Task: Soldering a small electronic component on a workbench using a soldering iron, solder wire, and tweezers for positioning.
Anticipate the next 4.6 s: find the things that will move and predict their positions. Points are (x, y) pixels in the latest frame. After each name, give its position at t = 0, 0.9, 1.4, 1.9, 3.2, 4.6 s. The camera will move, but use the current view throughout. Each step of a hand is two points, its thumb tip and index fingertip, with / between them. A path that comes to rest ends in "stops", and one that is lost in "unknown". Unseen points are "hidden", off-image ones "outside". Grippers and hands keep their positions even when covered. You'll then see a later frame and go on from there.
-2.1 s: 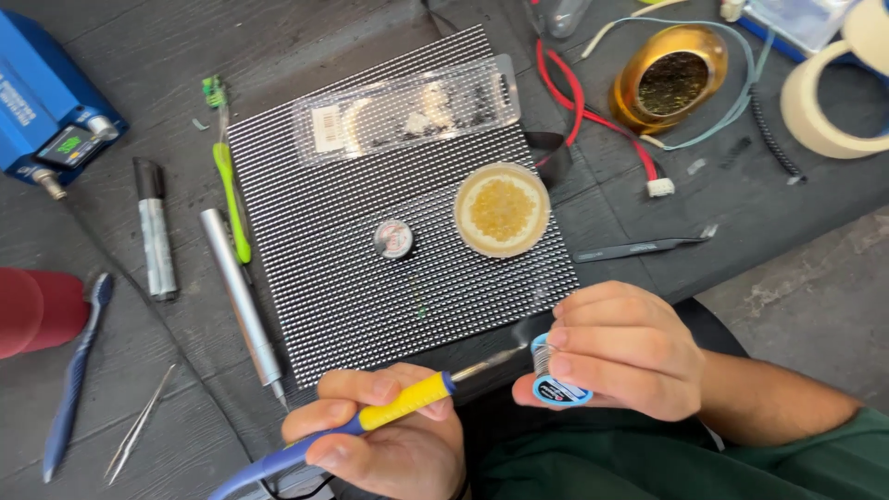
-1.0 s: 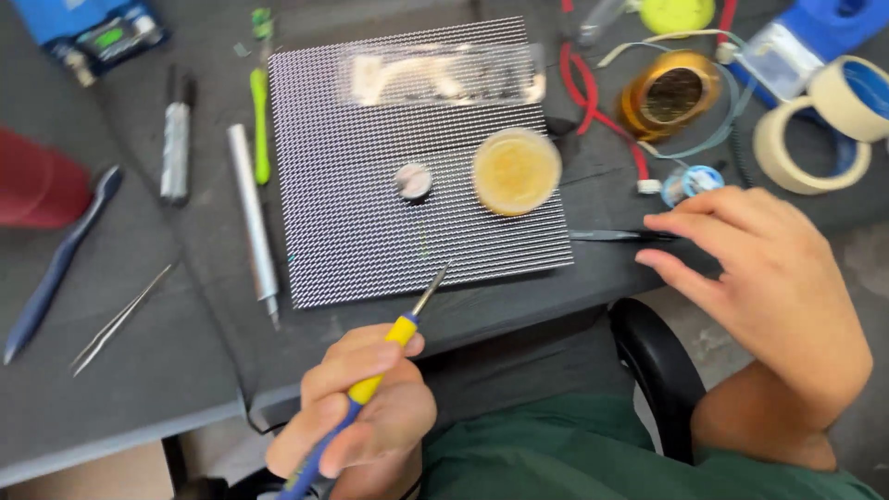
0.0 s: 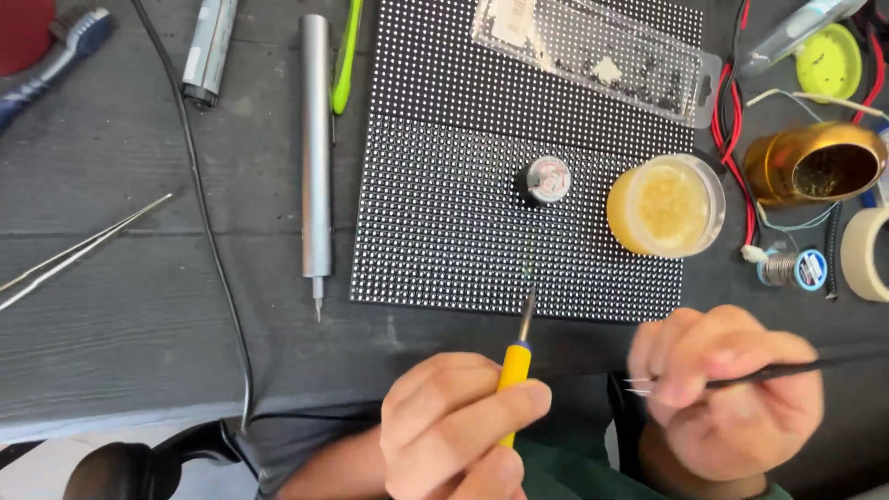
blue and yellow soldering iron: (506, 424) (502, 383) (503, 379) (503, 380) (508, 378) (510, 383)
black curved tweezers: (750, 375) (643, 329) (640, 324) (638, 323) (635, 319) (631, 317)
left hand: (497, 440)/(518, 422) (515, 379)/(529, 375) (513, 374)/(530, 371) (513, 386)/(527, 373) (510, 361)/(537, 370) (513, 366)/(538, 376)
right hand: (723, 388)/(719, 367) (589, 305)/(578, 289) (583, 299)/(571, 283) stops

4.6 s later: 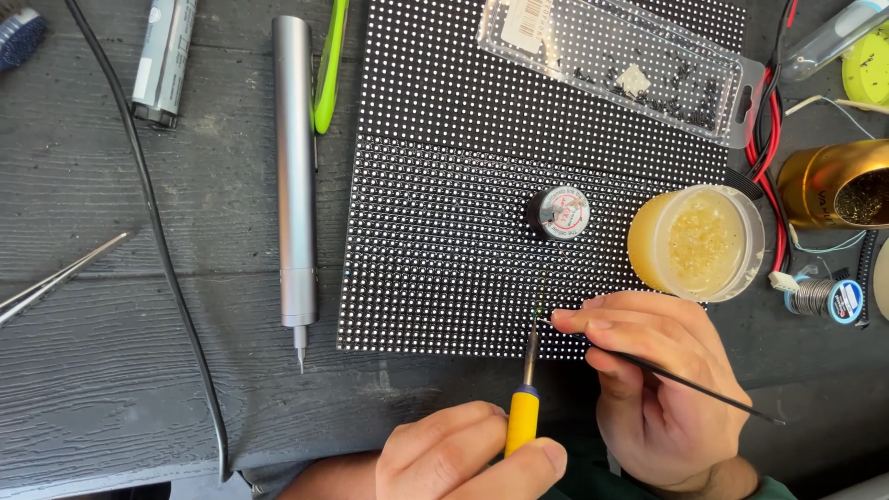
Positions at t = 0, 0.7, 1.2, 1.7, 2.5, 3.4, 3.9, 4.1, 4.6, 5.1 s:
blue and yellow soldering iron: (520, 450) (518, 448) (508, 451) (484, 452) (688, 440) outside outside outside (802, 444) outside
black curved tweezers: (664, 374) (659, 371) (661, 373) (688, 382) (769, 332) (800, 357) (758, 320) stops
left hand: (522, 428)/(552, 444) (525, 435)/(550, 440) (521, 447)/(543, 454) outside outside outside unknown
right hand: (608, 350)/(594, 332) (608, 350)/(594, 332) (609, 353)/(594, 334) (661, 384)/(634, 356) (848, 402)/(868, 391) (853, 427)/(875, 435) (841, 426)/outside (852, 417)/outside outside outside

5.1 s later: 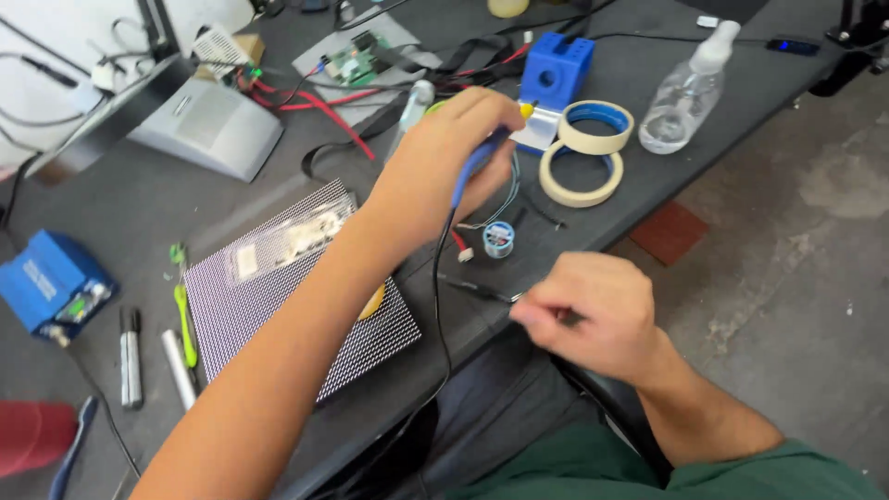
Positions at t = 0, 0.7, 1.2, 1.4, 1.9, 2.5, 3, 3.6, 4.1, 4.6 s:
blue and yellow soldering iron: (500, 133) (519, 94) (528, 104) (528, 104) (528, 104) hidden hidden hidden hidden hidden
small black wire spool with red and white label: (283, 325) (283, 325) (283, 325) (283, 325) (276, 347) (291, 417) (308, 420) (323, 430) (323, 431) (292, 398)
left hand: (502, 148)/(514, 134) (536, 94)/(547, 80) (423, 144)/(424, 106) (307, 278)/(299, 240) (235, 378)/(243, 352) (234, 468)/(233, 437) (253, 455)/(250, 444) (254, 469)/(278, 454) (274, 460)/(279, 447) (261, 425)/(272, 412)
right hand: (512, 305)/(528, 313) (566, 277)/(569, 284) (497, 298)/(507, 299) (461, 321)/(473, 317) (328, 412)/(327, 395) (284, 469)/(297, 455) (290, 446)/(306, 464) (302, 445)/(317, 460) (318, 443)/(324, 454) (324, 488)/outside

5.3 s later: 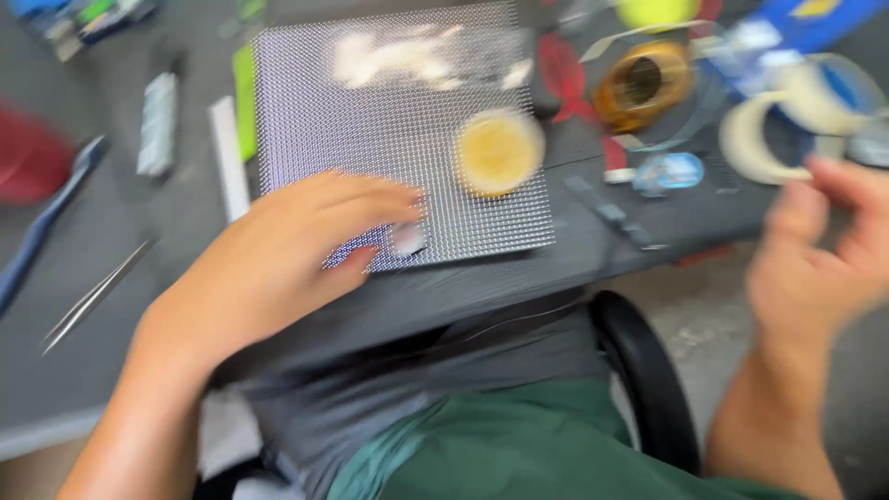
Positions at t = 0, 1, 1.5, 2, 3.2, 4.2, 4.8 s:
blue and yellow soldering iron: hidden (448, 281) (386, 300) (322, 320) (322, 434) (340, 430) (341, 434)
blue spool of solder wire: (668, 172) (668, 172) (668, 169) (580, 282) (464, 322) (449, 320) (442, 315)
left hand: (372, 256)/(411, 233) (573, 376)/(575, 339) unknown
right hand: (808, 184)/(810, 169) (633, 458)/(566, 414) (657, 188)/(686, 150) (505, 270)/(537, 263) (420, 312)/(430, 282) (417, 308)/(423, 287) (414, 308)/(420, 286)

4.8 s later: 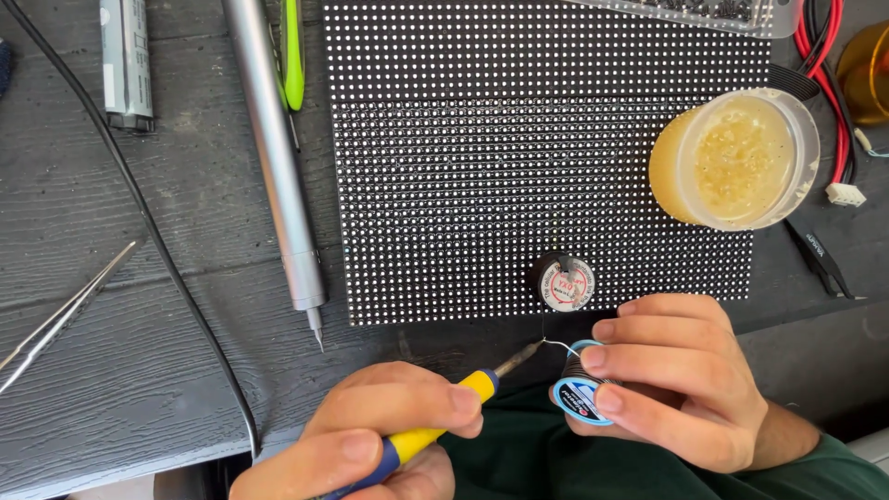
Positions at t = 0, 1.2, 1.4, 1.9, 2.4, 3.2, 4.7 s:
blue and yellow soldering iron: (394, 449) (394, 448) (394, 449) (402, 464) (404, 439) (425, 477) (400, 460)
blue spool of solder wire: (583, 386) (582, 385) (584, 385) (644, 399) outside outside outside
black curved tweezers: (818, 257) (818, 257) (818, 257) (818, 257) (818, 257) (830, 240) (690, 410)
left hand: (409, 431)/(355, 444) (407, 432)/(353, 445) (401, 428)/(354, 445) (368, 494)/(356, 465) (426, 426)/(396, 405) outside/(361, 440) (365, 475)/(355, 464)
right hand: (579, 408)/(611, 398) (575, 405)/(606, 395) (576, 406)/(610, 397) (609, 421)/(706, 407) outside (844, 259)/(874, 242) (634, 383)/(635, 367)

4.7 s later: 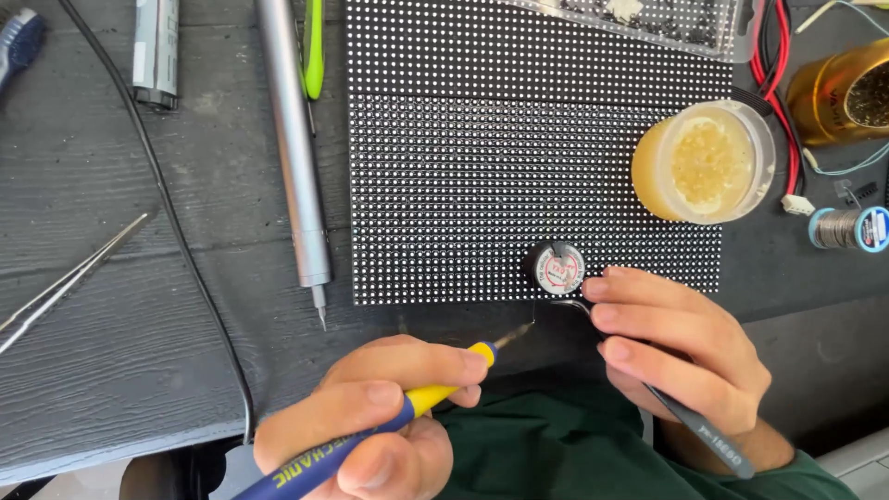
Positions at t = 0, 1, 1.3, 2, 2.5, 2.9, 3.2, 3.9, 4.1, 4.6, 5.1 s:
blue and yellow soldering iron: (410, 404) (413, 388) (416, 384) (422, 381) (421, 382) (421, 383) (419, 383) (414, 392) (419, 389) stops
black curved tweezers: (660, 389) (624, 399) stops
left hand: (378, 417)/(370, 406) (371, 433)/(375, 385) (373, 427)/(376, 385) (379, 428)/(383, 383) (376, 430)/(380, 384) (378, 429)/(383, 386) (381, 422)/(383, 383) (363, 448)/(374, 396) (366, 447)/(377, 391) (373, 440)/(383, 382) (373, 439)/(383, 383)
right hand: (611, 359)/(613, 344) (593, 364)/(582, 361) stops

